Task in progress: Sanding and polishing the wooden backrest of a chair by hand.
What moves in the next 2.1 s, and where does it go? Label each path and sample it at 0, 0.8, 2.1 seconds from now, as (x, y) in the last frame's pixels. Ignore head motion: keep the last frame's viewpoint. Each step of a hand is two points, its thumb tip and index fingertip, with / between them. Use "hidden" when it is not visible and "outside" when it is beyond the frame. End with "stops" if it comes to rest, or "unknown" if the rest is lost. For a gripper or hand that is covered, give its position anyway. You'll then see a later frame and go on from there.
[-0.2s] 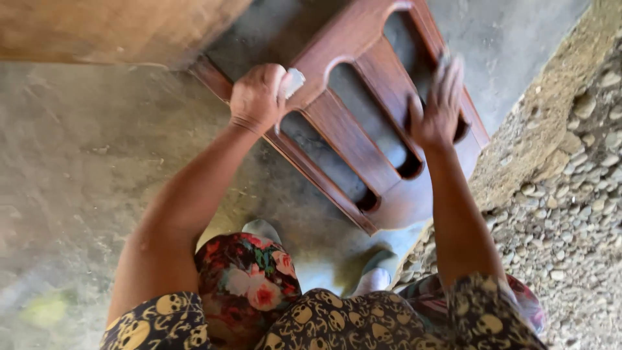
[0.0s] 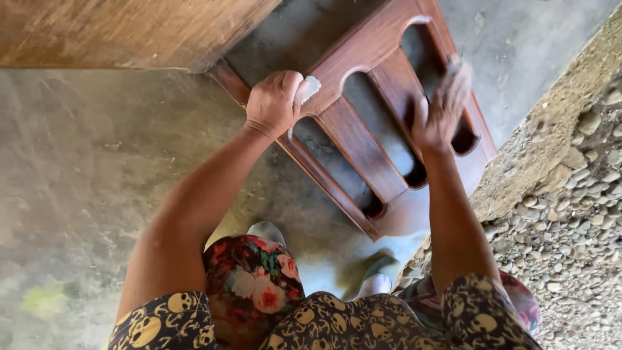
small gray-white piece of sandpaper: (308, 88) (311, 90) (261, 111)
left hand: (307, 82)/(297, 83) (308, 88)/(301, 85) (250, 107)/(243, 99)
right hand: (415, 93)/(446, 65) (372, 4)/outside (421, 226)/(419, 227)

